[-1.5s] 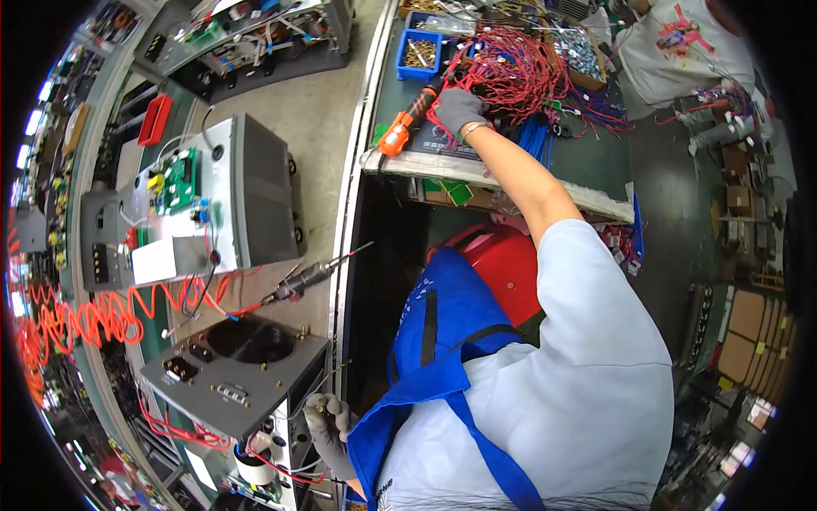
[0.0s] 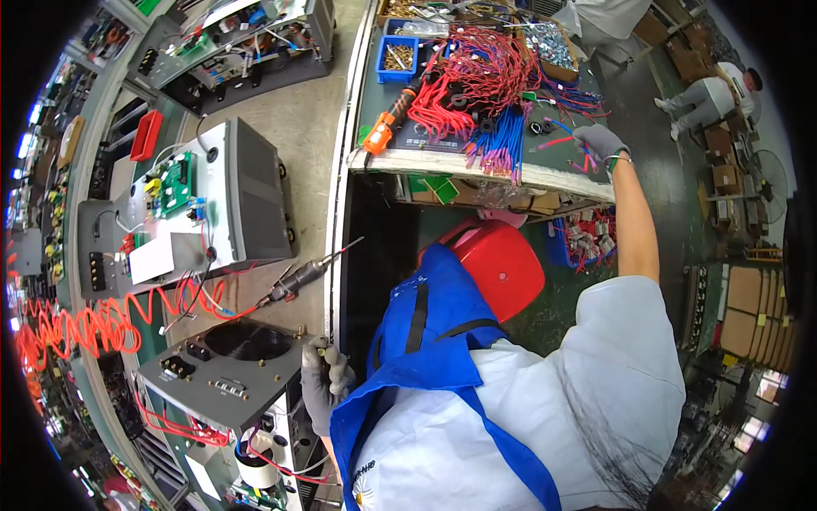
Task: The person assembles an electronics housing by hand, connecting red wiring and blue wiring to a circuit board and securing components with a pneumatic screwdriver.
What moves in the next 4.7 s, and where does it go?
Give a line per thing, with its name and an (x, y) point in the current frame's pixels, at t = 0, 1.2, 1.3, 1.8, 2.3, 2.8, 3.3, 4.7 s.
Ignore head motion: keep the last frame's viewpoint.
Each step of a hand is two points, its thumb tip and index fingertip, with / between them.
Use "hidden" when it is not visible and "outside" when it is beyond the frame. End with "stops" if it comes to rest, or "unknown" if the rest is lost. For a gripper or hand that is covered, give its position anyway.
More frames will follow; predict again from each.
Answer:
thick red wire with purple-sleeved terminals: hidden (288, 483) outside (271, 485) (283, 454) (289, 473) hidden (297, 464)
blue wire with purple-sleeved terminals: (571, 132) (158, 390) (165, 445) (226, 484) (291, 450) (306, 479) (292, 459) (319, 466)
left hand: (301, 352)/(319, 345) (339, 501)/(346, 486) (324, 510)/(323, 502) (297, 456)/(298, 446) (309, 443)/(305, 430) (276, 477)/(278, 466) (270, 471)/(271, 461) (283, 474)/(280, 463)
right hand: (578, 132)/(582, 145) (158, 400)/(158, 403) (190, 456)/(191, 458) (241, 495)/(246, 475) (283, 445)/(278, 437) (300, 473)/(283, 476) (282, 461)/(277, 463) (304, 459)/(297, 464)

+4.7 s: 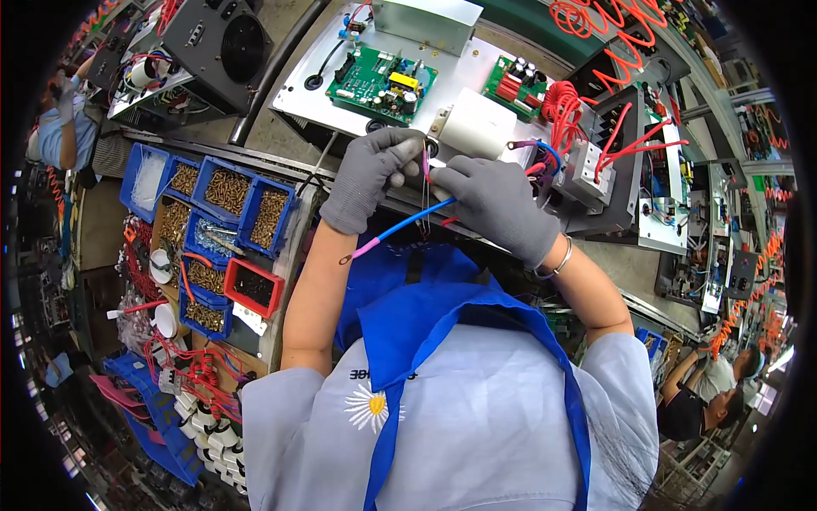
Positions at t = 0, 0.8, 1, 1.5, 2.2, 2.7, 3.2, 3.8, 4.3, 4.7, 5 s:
thick red wire with purple-sleeved terminals: (430, 176) (457, 162) (443, 156) (460, 159) (461, 159) (467, 160) (467, 162) (459, 164) (455, 169) stops
blue wire with purple-sleeved terminals: (428, 212) (463, 235) (454, 147) (424, 92) (427, 85) (422, 86) (418, 83) stops
thin red lead wire: (449, 221) (480, 172) (488, 159) (508, 127) (511, 128) (515, 125) (514, 126) (507, 124) stops
left hand: (412, 140)/(420, 139) (417, 111)/(425, 113) (412, 108)/(421, 113) (418, 101)/(424, 112) (429, 100)/(434, 115) (439, 104)/(442, 116) (428, 106)/(436, 113) (415, 106)/(424, 103) (409, 108)/(423, 109) (406, 117)/(422, 115) (409, 119)/(419, 113)
right hand: (447, 197)/(440, 181) (488, 232)/(500, 218) (469, 174)/(465, 163) (442, 95)/(453, 85) (443, 88)/(459, 85) (446, 91)/(466, 86) (442, 90)/(462, 89) (436, 91)/(456, 91) (428, 93)/(449, 96) (426, 93)/(447, 95) (437, 87)/(452, 92)

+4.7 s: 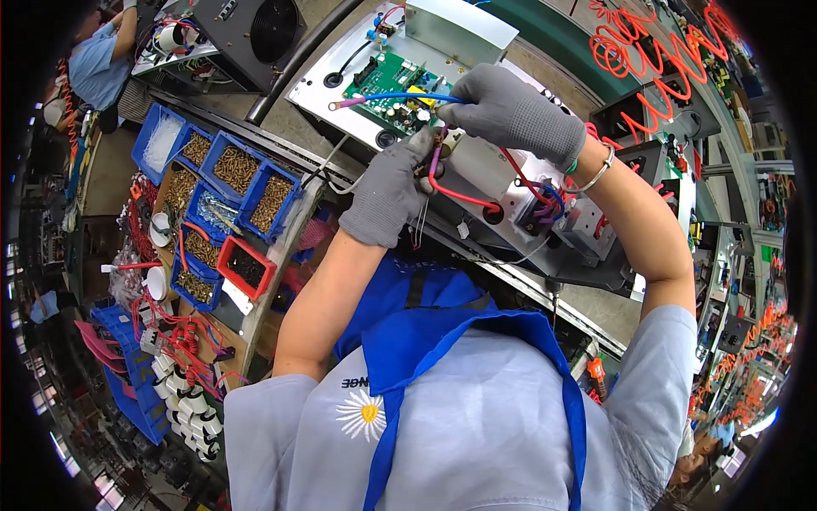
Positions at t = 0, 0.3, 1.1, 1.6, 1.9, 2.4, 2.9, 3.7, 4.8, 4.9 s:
thick red wire with purple-sleeved terminals: (456, 195) (456, 194) (452, 195) (452, 198) (456, 185) (471, 184) (468, 179) (470, 181) (464, 176) (466, 175)
blue wire with purple-sleeved terminals: (429, 96) (434, 97) (418, 105) (418, 102) (426, 93) (430, 92) (435, 102) (435, 106) (444, 69) (437, 55)
thin red lead wire: (513, 165) (517, 165) (509, 167) (509, 166) (510, 162) (505, 153) (506, 151) (510, 156) (495, 157) (495, 157)
left hand: (419, 132)/(436, 132) (422, 135)/(434, 129) (419, 138)/(419, 140) (419, 134)/(424, 140) (430, 123)/(440, 137) (449, 124)/(456, 138) (452, 114)/(454, 136) (451, 113)/(446, 137) (451, 114)/(452, 133) (446, 112)/(450, 130)
right hand: (442, 113)/(464, 118) (454, 109)/(469, 115) (438, 121)/(448, 129) (435, 119)/(443, 131) (439, 111)/(453, 120) (451, 108)/(469, 109) (465, 113)/(473, 107) (467, 115)/(474, 108) (456, 85)/(473, 86) (454, 71)/(469, 75)

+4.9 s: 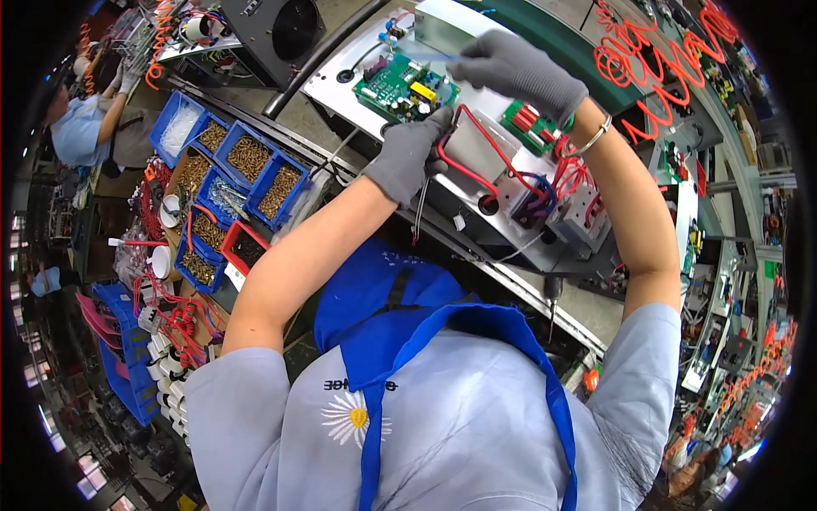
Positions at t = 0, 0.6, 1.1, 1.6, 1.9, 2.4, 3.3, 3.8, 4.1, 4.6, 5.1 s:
blue wire with purple-sleeved terminals: (440, 56) (564, 163) (563, 210) (510, 182) (504, 174) (495, 171) (493, 199) hidden hidden hidden (488, 186)
left hand: (448, 111)/(452, 129) (455, 118)/(454, 136) (411, 204)/(427, 203) (471, 236)/(476, 221) (498, 236)/(502, 226) (502, 234)/(499, 237) (470, 199)/(485, 190) (507, 211)/(516, 188) (497, 200)/(506, 178) (488, 198)/(491, 178) (473, 185)/(474, 168)
right hand: (454, 70)/(470, 76) (544, 201)/(540, 188) (533, 216)/(533, 199) (501, 206)/(505, 200) (494, 198)/(502, 196) (495, 197)/(502, 195) (507, 205)/(508, 192) (499, 210)/(501, 207) (498, 209)/(501, 200) (497, 206)/(504, 191) (478, 201)/(486, 193)

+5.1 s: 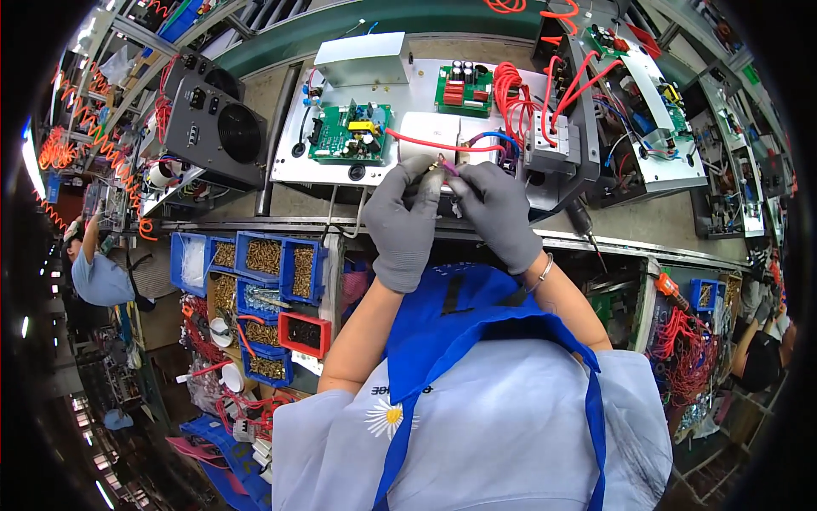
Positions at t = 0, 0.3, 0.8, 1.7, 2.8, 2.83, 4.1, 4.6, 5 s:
left hand: (435, 174)/(428, 160) (440, 173)/(426, 162) (468, 168)/(453, 161) (492, 142)/(484, 126) (489, 144)/(495, 127) (489, 145)/(495, 128) (498, 139)/(496, 138) (500, 155)/(508, 141) (506, 149)/(512, 135)
right hand: (452, 184)/(456, 174) (449, 187)/(454, 178) (454, 187)/(464, 155) (475, 167)/(480, 153) (472, 163)/(481, 166) (472, 164)/(481, 166) (486, 177)/(482, 165) (495, 160)/(493, 161) (501, 157)/(496, 163)

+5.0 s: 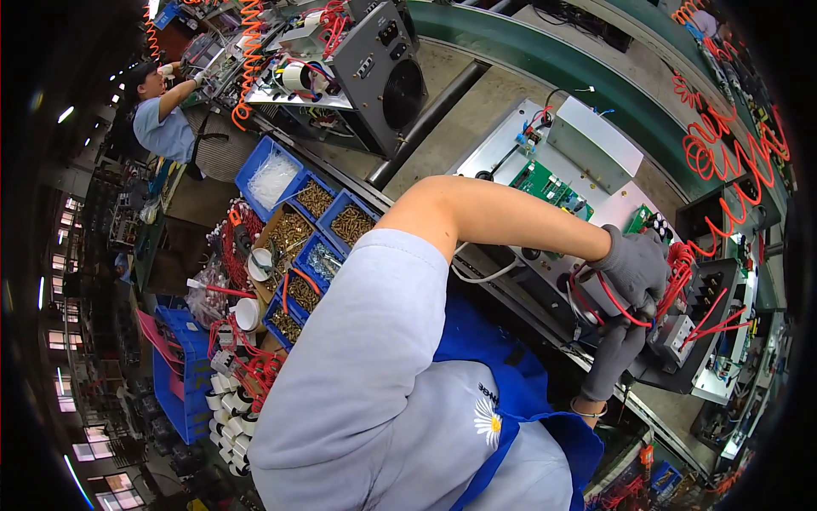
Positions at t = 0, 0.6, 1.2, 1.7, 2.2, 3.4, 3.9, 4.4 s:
left hand: (643, 314)/(651, 301) (640, 314)/(644, 302) (640, 319)/(646, 304) (638, 311)/(638, 290) (641, 311)/(634, 292) (344, 255)/(339, 257) (334, 268)/(328, 265) (296, 245)/(297, 238)
right hand: (632, 312)/(622, 310) (632, 307)/(629, 298) (627, 313)/(635, 298) (618, 306)/(612, 307) (616, 304)/(606, 309) (633, 300)/(621, 298) (594, 338)/(607, 315) (553, 333)/(560, 308)

